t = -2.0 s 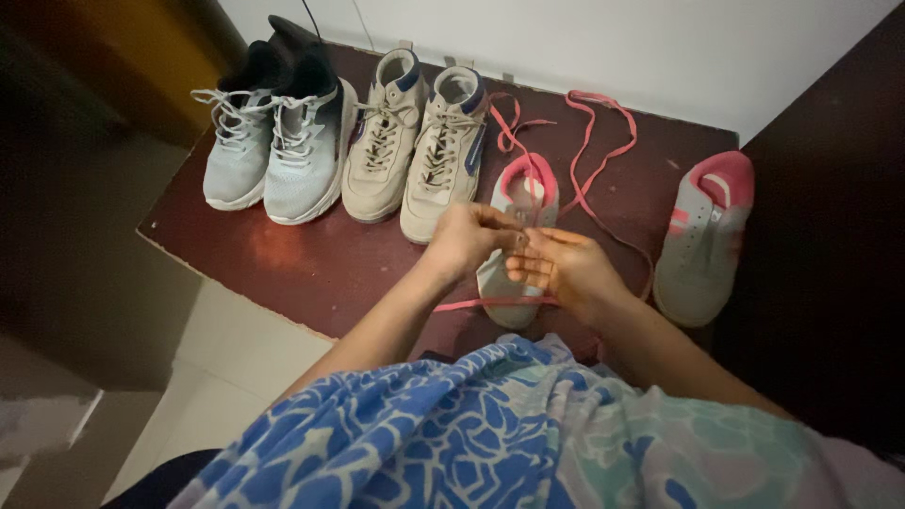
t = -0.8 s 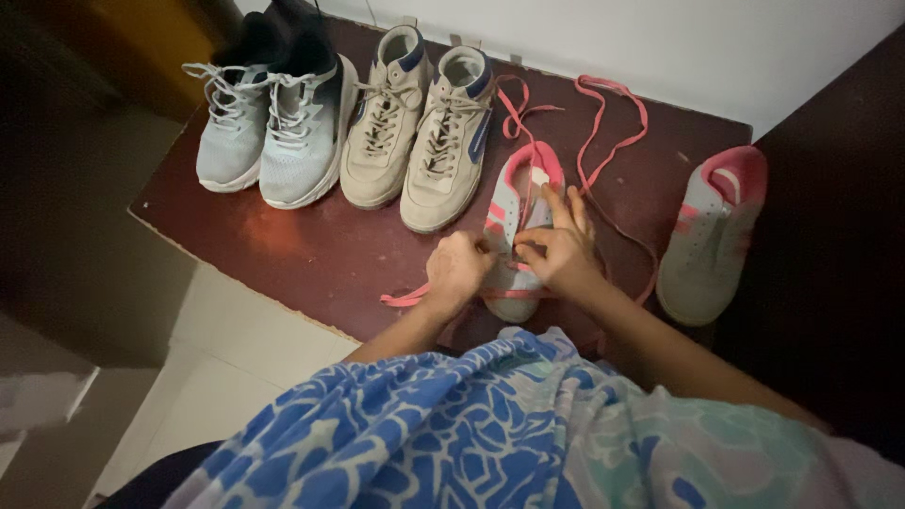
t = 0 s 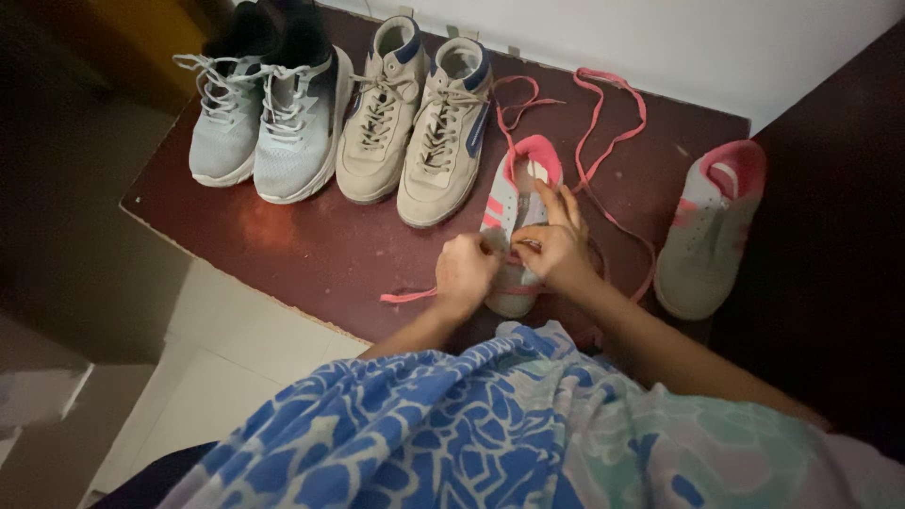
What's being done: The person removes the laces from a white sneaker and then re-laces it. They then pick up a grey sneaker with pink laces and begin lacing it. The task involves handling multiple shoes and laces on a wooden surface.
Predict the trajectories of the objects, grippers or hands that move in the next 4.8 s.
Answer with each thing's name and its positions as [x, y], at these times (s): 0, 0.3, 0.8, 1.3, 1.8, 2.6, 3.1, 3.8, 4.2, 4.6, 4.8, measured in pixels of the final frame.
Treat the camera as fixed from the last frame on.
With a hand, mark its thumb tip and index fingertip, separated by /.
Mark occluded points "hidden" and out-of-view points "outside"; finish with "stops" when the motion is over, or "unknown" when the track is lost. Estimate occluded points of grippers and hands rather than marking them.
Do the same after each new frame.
pink shoelace: [512, 259] [511, 257] [518, 258] [519, 257] [523, 241] [528, 228] [531, 215] [524, 235] [522, 231] [524, 216] [526, 211]
left hand: [496, 252]/[488, 249] [498, 246]/[495, 243] [509, 233]/[492, 210] [522, 212]/[491, 184] [519, 207]/[496, 186] [507, 210]/[491, 188] [512, 215]/[495, 187] [507, 208]/[495, 189] [508, 208]/[497, 191] [507, 206]/[492, 187] [508, 207]/[491, 186]
right hand: [519, 251]/[513, 239] [517, 250]/[513, 239] [521, 251]/[518, 239] [524, 245]/[521, 240] [539, 203]/[539, 195] [609, 79]/[591, 85] outside [525, 239]/[521, 220] [525, 200]/[525, 193] [551, 114]/[557, 112] [571, 91]/[575, 89]

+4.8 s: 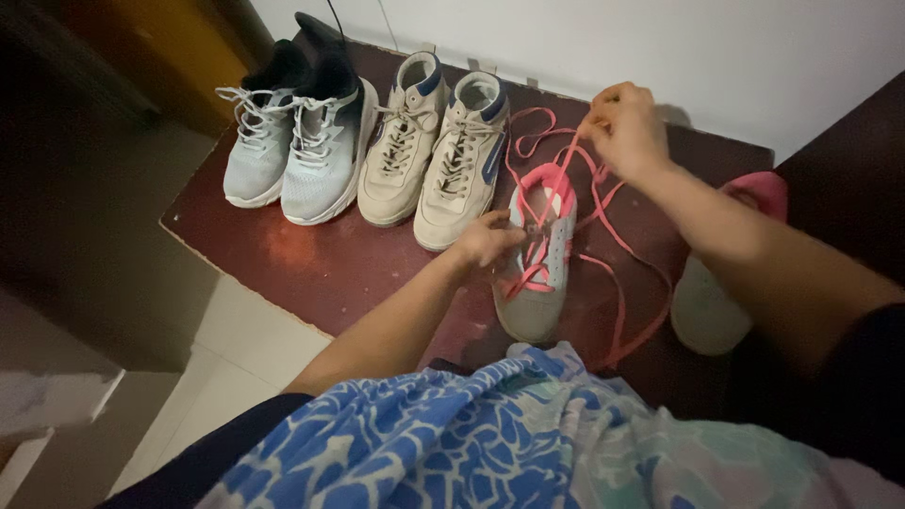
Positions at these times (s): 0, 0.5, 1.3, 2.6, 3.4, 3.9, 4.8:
grey and pink sneaker: [536, 253] [536, 257] [536, 257] [547, 265] [550, 272] stops
pink shoelace: [542, 240] [549, 236] [539, 249] [547, 239] [545, 247] [584, 258] [581, 264]
left hand: [524, 236]/[508, 215] [525, 240]/[508, 219] [525, 241]/[515, 222] [543, 227]/[529, 209] [505, 107]/[512, 100] [519, 131]/[524, 149] [561, 254]/[587, 252]
right hand: [588, 129]/[592, 127] [605, 121]/[606, 111] [543, 235]/[536, 226] [549, 191]/[552, 175] [585, 198]/[584, 179] [649, 162]/[632, 145] [655, 237]/[640, 224]

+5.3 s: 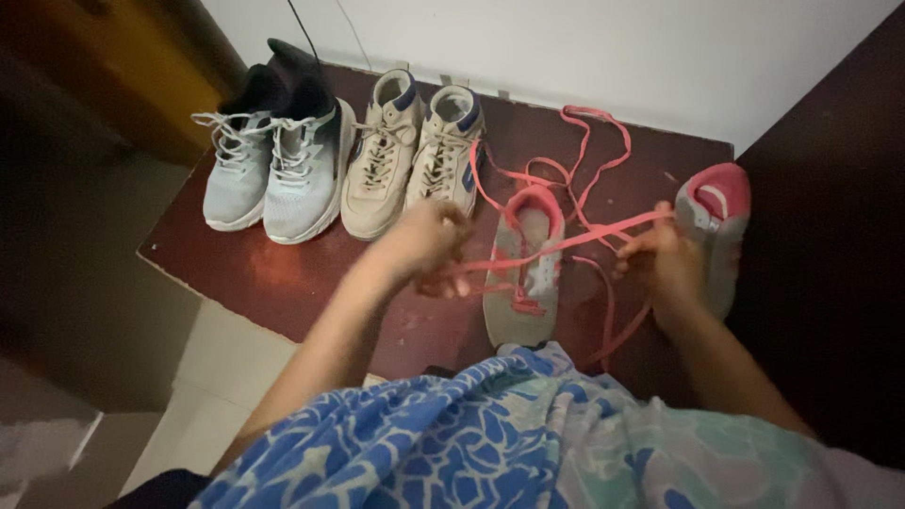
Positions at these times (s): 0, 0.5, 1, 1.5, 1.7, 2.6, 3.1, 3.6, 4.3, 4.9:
pink shoelace: [527, 260] [520, 293] [518, 297] [523, 292] [526, 292] [528, 298] [526, 299] [527, 300] [518, 283] [514, 283]
left hand: [467, 234]/[473, 236] [497, 309]/[483, 304] [496, 306]/[483, 300] [526, 294]/[524, 279] [531, 297]/[529, 279] [528, 299]/[530, 292] [524, 299]/[529, 291] [525, 302]/[530, 291] [521, 280]/[520, 271] [497, 276]/[495, 255]
right hand: [660, 212]/[629, 249] [585, 284]/[571, 262] [584, 291]/[573, 285] [557, 305]/[557, 310] [563, 303]/[562, 308] [556, 303]/[556, 307] [549, 301]/[552, 304] [542, 303]/[548, 302] [528, 300]/[527, 260] [524, 298]/[528, 263]

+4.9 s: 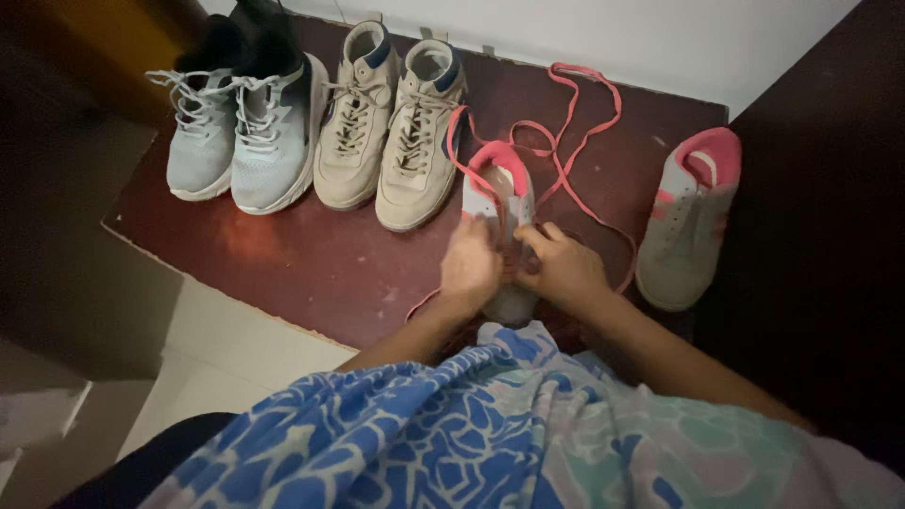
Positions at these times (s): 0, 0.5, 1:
left hand: [488, 252]/[486, 231] [399, 164]/[401, 152] [500, 233]/[513, 212]
right hand: [516, 275]/[520, 239] [517, 275]/[516, 246] [541, 286]/[551, 258]

